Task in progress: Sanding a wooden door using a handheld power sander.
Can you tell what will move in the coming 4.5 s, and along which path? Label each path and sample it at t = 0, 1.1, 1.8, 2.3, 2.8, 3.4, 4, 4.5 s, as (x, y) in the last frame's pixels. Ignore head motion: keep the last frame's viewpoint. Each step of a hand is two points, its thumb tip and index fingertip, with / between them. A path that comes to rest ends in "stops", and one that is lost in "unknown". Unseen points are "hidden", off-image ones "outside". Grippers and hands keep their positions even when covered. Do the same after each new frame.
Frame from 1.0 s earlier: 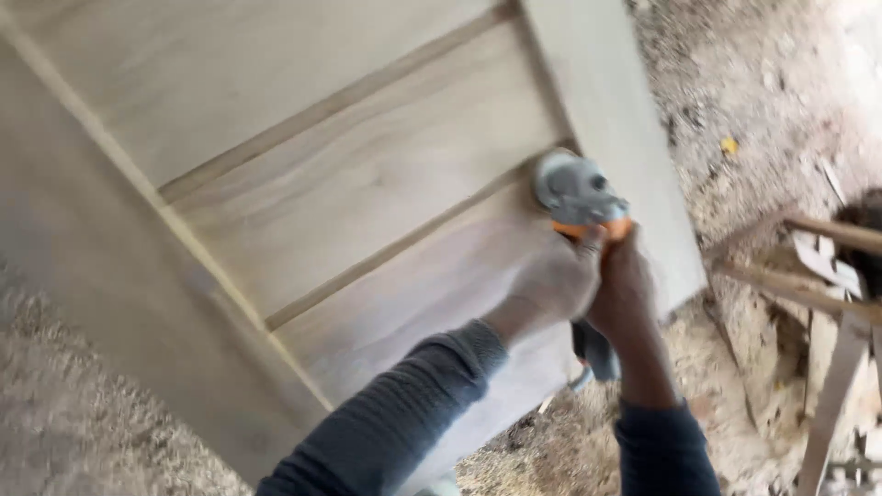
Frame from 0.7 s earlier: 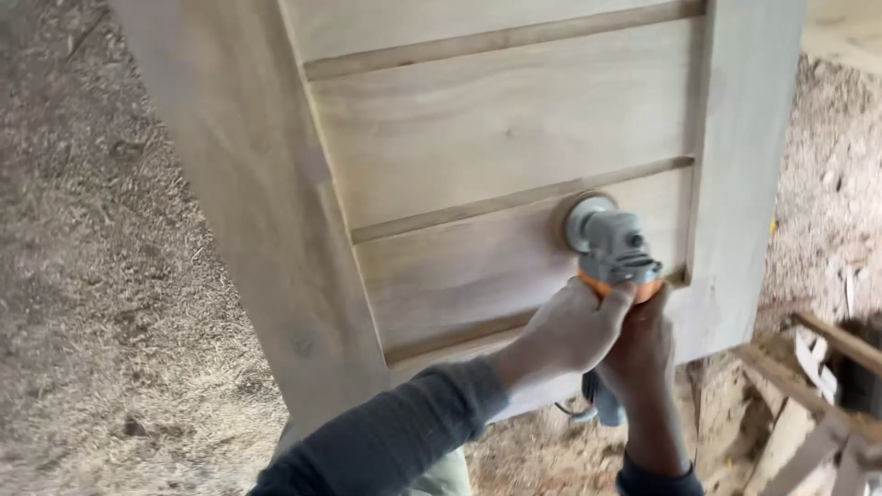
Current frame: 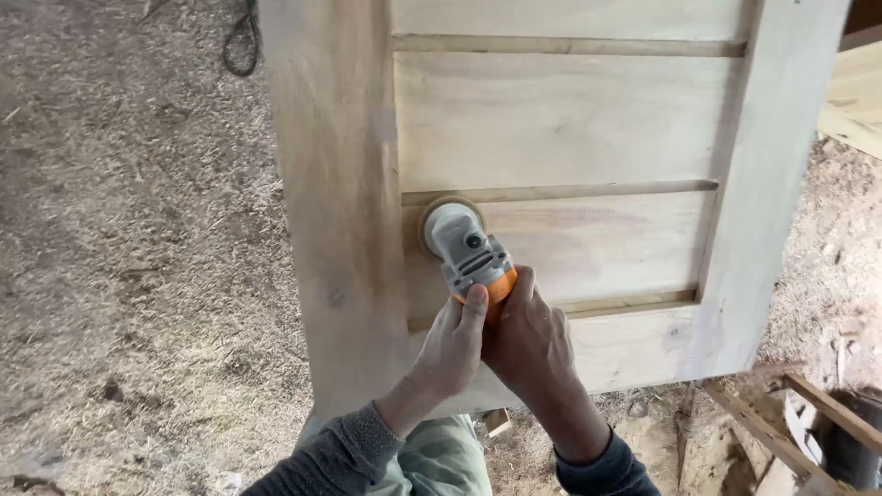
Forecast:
grey and orange power sander: (477, 269) (673, 262) (458, 260) (483, 276) (563, 289) (679, 260) (559, 239) (468, 291)
left hand: (481, 285)/(494, 281) (691, 266)/(675, 275) (463, 280)/(481, 274) (490, 298)/(507, 282) (570, 306)/(575, 302) (705, 274)/(688, 286) (566, 255)/(566, 255) (469, 317)/(483, 315)
right hand: (470, 309)/(512, 282) (640, 290)/(686, 283) (452, 299)/(495, 274) (485, 310)/(522, 285) (554, 320)/(595, 304) (647, 292)/(694, 289) (539, 277)/(585, 262) (462, 330)/(501, 302)

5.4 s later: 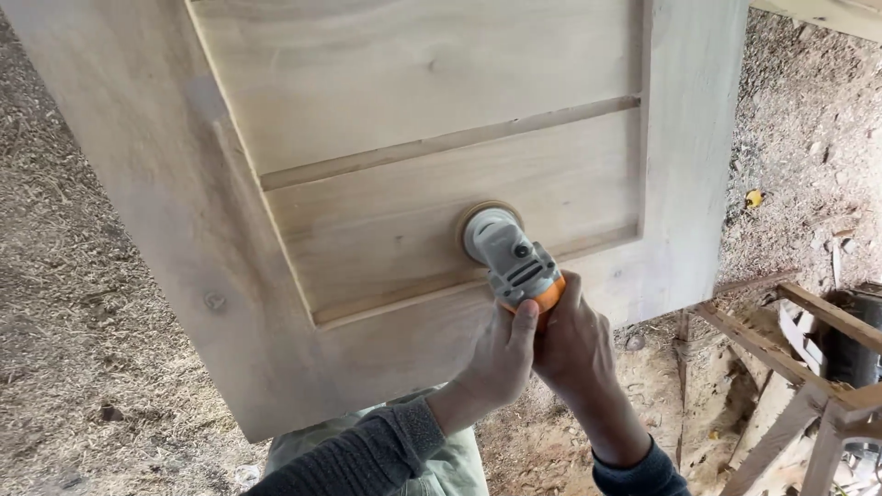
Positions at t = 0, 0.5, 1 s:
grey and orange power sander: (522, 277) (610, 247) (598, 230)
left hand: (528, 302)/(530, 283) (620, 259)/(613, 259) (611, 244)/(602, 268)
right hand: (518, 307)/(555, 283) (586, 278)/(633, 265) (567, 265)/(612, 246)

